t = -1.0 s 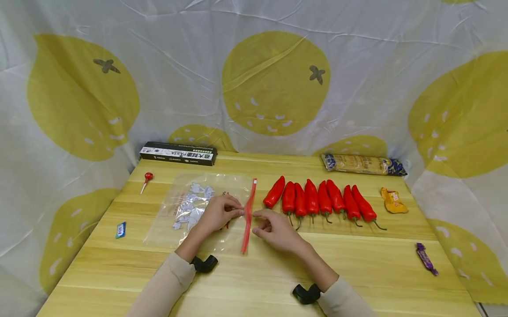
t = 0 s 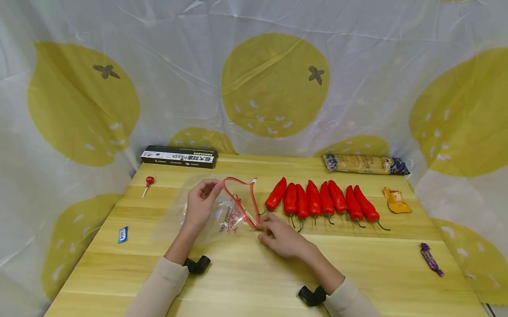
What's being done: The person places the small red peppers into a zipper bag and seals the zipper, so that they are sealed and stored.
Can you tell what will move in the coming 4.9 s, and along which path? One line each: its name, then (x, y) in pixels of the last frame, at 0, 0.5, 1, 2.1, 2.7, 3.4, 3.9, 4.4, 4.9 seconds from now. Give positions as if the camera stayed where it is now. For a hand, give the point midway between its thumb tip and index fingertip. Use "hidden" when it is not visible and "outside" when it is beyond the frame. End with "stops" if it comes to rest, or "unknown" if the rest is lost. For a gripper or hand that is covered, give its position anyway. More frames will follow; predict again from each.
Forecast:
red pepper: (276, 194) (276, 193) (270, 191) (265, 199) (239, 209) (201, 227) stops
red pepper: (291, 199) (291, 199) (291, 199) (291, 199) (291, 199) (291, 199) (291, 199) (285, 193) (278, 196)
left hand: (216, 187) (225, 189) (225, 191) (231, 192) (235, 194) stops
right hand: (250, 233) (267, 202) (263, 196) (274, 200) (249, 203) (262, 201) (256, 202) (283, 194) (275, 202)

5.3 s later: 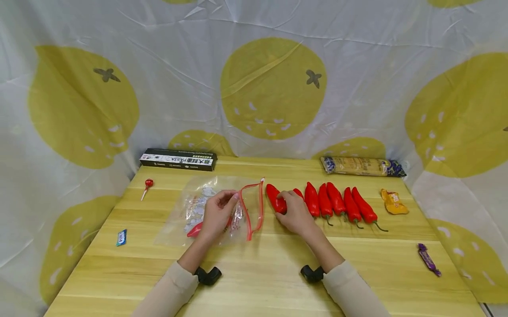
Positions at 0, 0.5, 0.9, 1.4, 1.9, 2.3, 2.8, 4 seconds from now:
red pepper: (275, 198) (281, 193) (268, 201) (251, 208) (226, 192) stops
right hand: (271, 207) (286, 194) (277, 197) (260, 204) (264, 203) (269, 219) (267, 214) (266, 200)

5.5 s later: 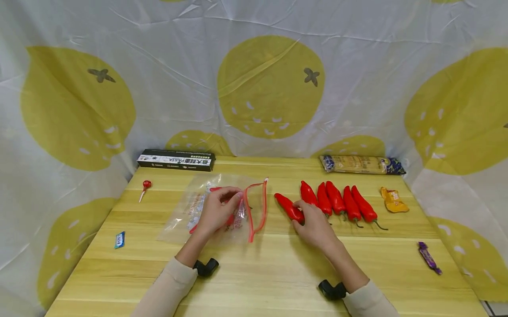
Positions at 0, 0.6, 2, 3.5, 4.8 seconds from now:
red pepper: (289, 208) (278, 203) (238, 210) (203, 218) (203, 218)
red pepper: (309, 195) (309, 195) (309, 195) (309, 195) (295, 197)
right hand: (288, 214) (286, 206) (266, 199) (292, 202) (294, 204)

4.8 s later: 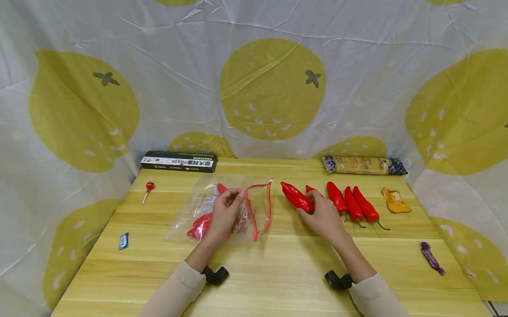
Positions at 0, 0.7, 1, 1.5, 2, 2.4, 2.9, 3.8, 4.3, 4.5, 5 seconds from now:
red pepper: (297, 197) (265, 202) (256, 199) (252, 204) (252, 204) (243, 195) (231, 186) stops
red pepper: (313, 193) (313, 193) (313, 193) (313, 193) (313, 193) (313, 193) (313, 193) (321, 199) (320, 201) (318, 201) (283, 202)
right hand: (296, 204) (270, 203) (261, 200) (263, 199) (266, 214) (266, 198) (266, 195) (316, 204) (318, 208) (316, 206) (291, 206)

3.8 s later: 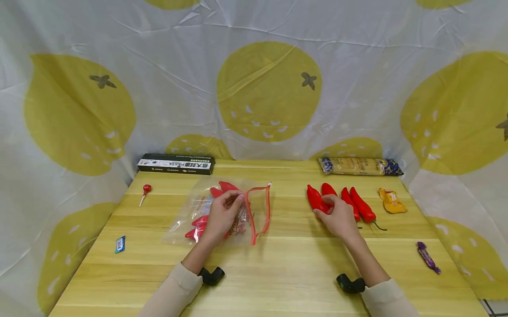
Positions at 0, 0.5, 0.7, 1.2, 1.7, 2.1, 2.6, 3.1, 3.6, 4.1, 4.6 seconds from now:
red pepper: (317, 200) (315, 202) (314, 202) (279, 203) (253, 207) (245, 202) (236, 200) (236, 200) hidden hidden hidden
right hand: (313, 205) (315, 209) (313, 207) (288, 207) (255, 207) (251, 202) (271, 203) (258, 196) (277, 199) (323, 198) (326, 203)

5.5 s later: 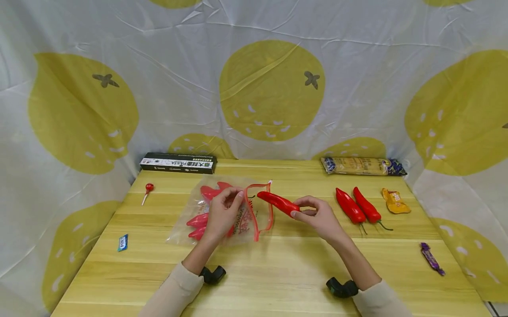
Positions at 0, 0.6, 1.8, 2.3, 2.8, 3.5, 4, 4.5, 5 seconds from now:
red pepper: (279, 203) (250, 209) (245, 211) (236, 215) hidden hidden hidden hidden hidden
red pepper: (350, 206) (350, 206) (350, 206) (350, 206) (350, 206) (352, 203) (353, 205) (312, 203) (261, 201)
right hand: (288, 209) (253, 208) (269, 202) (258, 201) (283, 201) (349, 208) (350, 214) (317, 209) (268, 205)

